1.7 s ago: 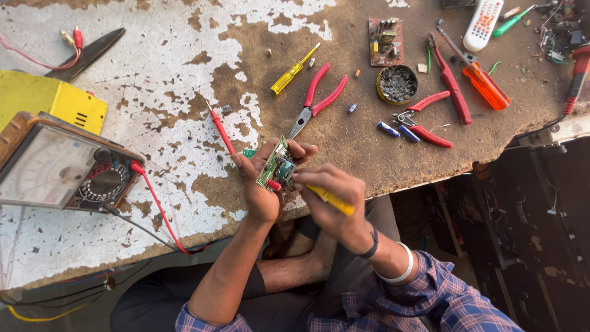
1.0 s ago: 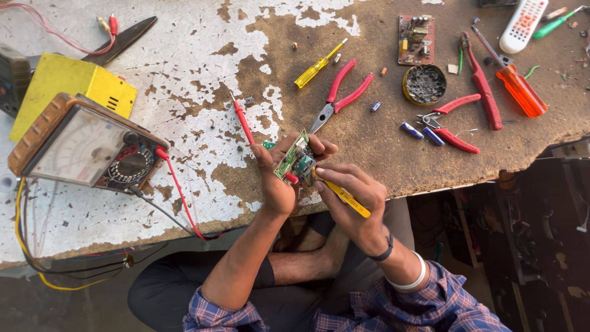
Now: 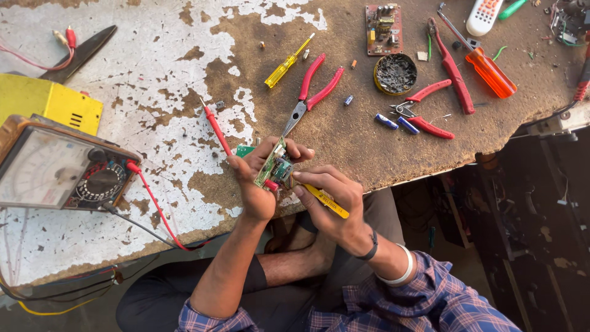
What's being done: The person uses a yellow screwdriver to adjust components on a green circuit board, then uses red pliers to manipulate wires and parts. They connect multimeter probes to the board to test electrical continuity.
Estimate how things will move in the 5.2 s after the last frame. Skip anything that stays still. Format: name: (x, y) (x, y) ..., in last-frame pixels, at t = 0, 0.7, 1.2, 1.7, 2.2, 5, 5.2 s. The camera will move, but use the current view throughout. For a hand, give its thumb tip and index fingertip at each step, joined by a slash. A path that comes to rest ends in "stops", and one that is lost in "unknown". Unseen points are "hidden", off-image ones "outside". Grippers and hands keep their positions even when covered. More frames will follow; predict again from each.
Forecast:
green circuit board with components: (275, 166) (315, 164) (311, 167) (309, 170) (309, 171) hidden (295, 153)
yellow tweezers: (324, 198) (368, 162) (366, 164) (352, 176) (352, 179) (330, 183) (327, 183)
left hand: (226, 163)/(294, 157) (344, 186)/(301, 125) (313, 188)/(297, 134) (311, 191)/(299, 146) (313, 193)/(299, 151) unknown
right hand: (299, 185)/(300, 171) (351, 158)/(345, 145) (344, 162)/(345, 154) (330, 173)/(331, 165) (329, 178)/(330, 173) (310, 176)/(318, 168) (307, 176)/(310, 169)

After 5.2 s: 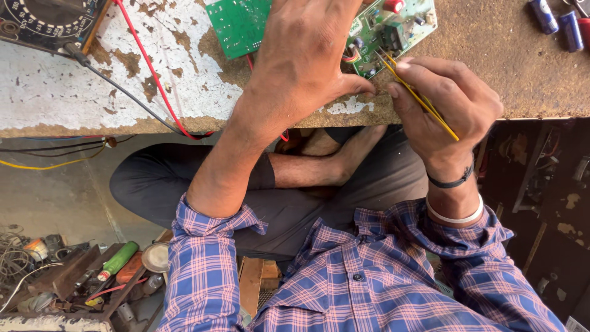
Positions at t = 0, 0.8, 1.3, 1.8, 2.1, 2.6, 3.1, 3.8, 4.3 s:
green circuit board with components: (389, 33) (388, 29) (396, 20) (408, 25) (405, 25) (408, 21) (409, 19) (406, 24) (406, 26)
yellow tweezers: (419, 97) (412, 98) (417, 100) outside (526, 65) (495, 74) (477, 88) (475, 88) (471, 87)
left hand: (371, 92)/outside (371, 89)/(366, 6) (374, 79)/outside (376, 82)/outside (378, 84)/(383, 0) (380, 82)/outside (383, 80)/outside (382, 81)/outside (381, 82)/outside
right hand: (391, 78)/(404, 67) (383, 74)/(386, 65) (386, 80)/(394, 62) outside (514, 49)/(505, 29) (467, 64)/(464, 48) (450, 77)/(444, 61) (440, 70)/(435, 54) (444, 75)/(440, 59)

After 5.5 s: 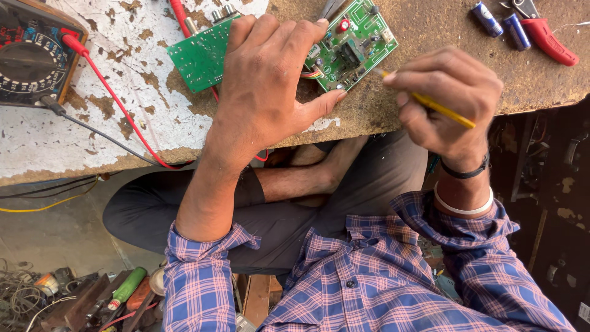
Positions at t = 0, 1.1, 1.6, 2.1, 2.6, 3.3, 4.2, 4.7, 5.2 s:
green circuit board with components: (351, 46) (351, 47) (350, 48) (348, 52) (344, 53) (359, 49) (351, 61) (351, 65) (348, 68)
yellow tweezers: (429, 102) (429, 92) (413, 76) (408, 79) (405, 80) (429, 84) (445, 82) (428, 79) (423, 78)
left hand: (332, 97)/(319, 31) (333, 97)/(318, 32) (326, 87)/(329, 17) (321, 91)/(311, 69) (320, 92)/(311, 69) (332, 92)/(332, 63) (341, 99)/(353, 34) (339, 99)/(353, 41) (338, 104)/(353, 43)
right hand: (405, 85)/(393, 78) (409, 72)/(398, 70) (383, 74)/(383, 56) (379, 83)/(380, 68) (376, 83)/(378, 70) (380, 86)/(391, 61) (435, 55)/(404, 41) (398, 69)/(397, 56) (396, 70)/(396, 60)

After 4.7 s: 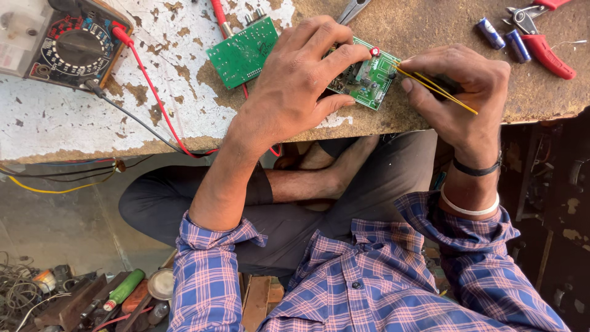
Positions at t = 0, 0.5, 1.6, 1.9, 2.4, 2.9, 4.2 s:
green circuit board with components: (363, 74) (361, 76) (363, 78) (364, 77) (364, 77) (365, 78) (367, 94)
yellow tweezers: (433, 88) (429, 87) (422, 96) (418, 102) (421, 94) (425, 98) (412, 57)
left hand: (351, 105)/(366, 52) (349, 109)/(367, 54) (348, 107)/(365, 54) (347, 107)/(363, 55) (347, 108)/(365, 55) (348, 109)/(364, 55) (357, 110)/(369, 73)
right hand: (406, 79)/(406, 67) (405, 80)/(404, 71) (392, 94)/(391, 83) (391, 96)/(390, 84) (389, 94)/(390, 83) (402, 84)/(402, 77) outside

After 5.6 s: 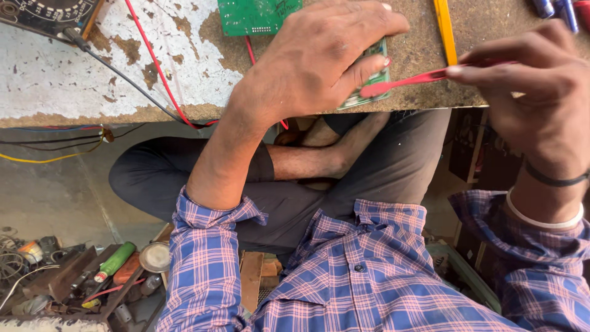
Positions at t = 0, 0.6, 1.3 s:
red toothbrush: (441, 75) (452, 59) (443, 60)
left hand: (376, 68)/(393, 29) (380, 64)/(393, 46) (380, 59)/(389, 44)
right hand: (475, 66)/(462, 69) (491, 61)/(465, 68) (471, 67)/(452, 69)

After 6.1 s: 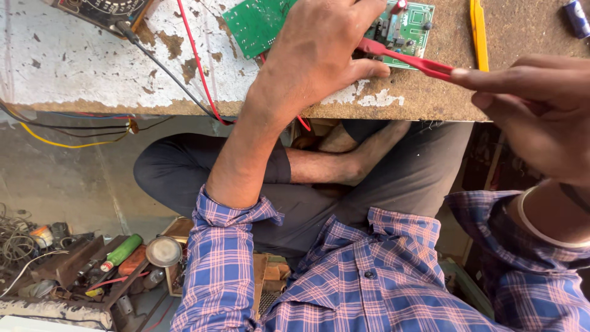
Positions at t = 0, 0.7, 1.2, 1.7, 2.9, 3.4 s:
red toothbrush: (437, 68) (426, 67) (434, 61) (442, 64) (477, 64) (463, 70)
right hand: (458, 93)/(445, 72) (456, 90)/(442, 67) (480, 94)/(471, 83) (497, 85)/(482, 71) (504, 74)/(497, 60) (507, 83)/(507, 75)

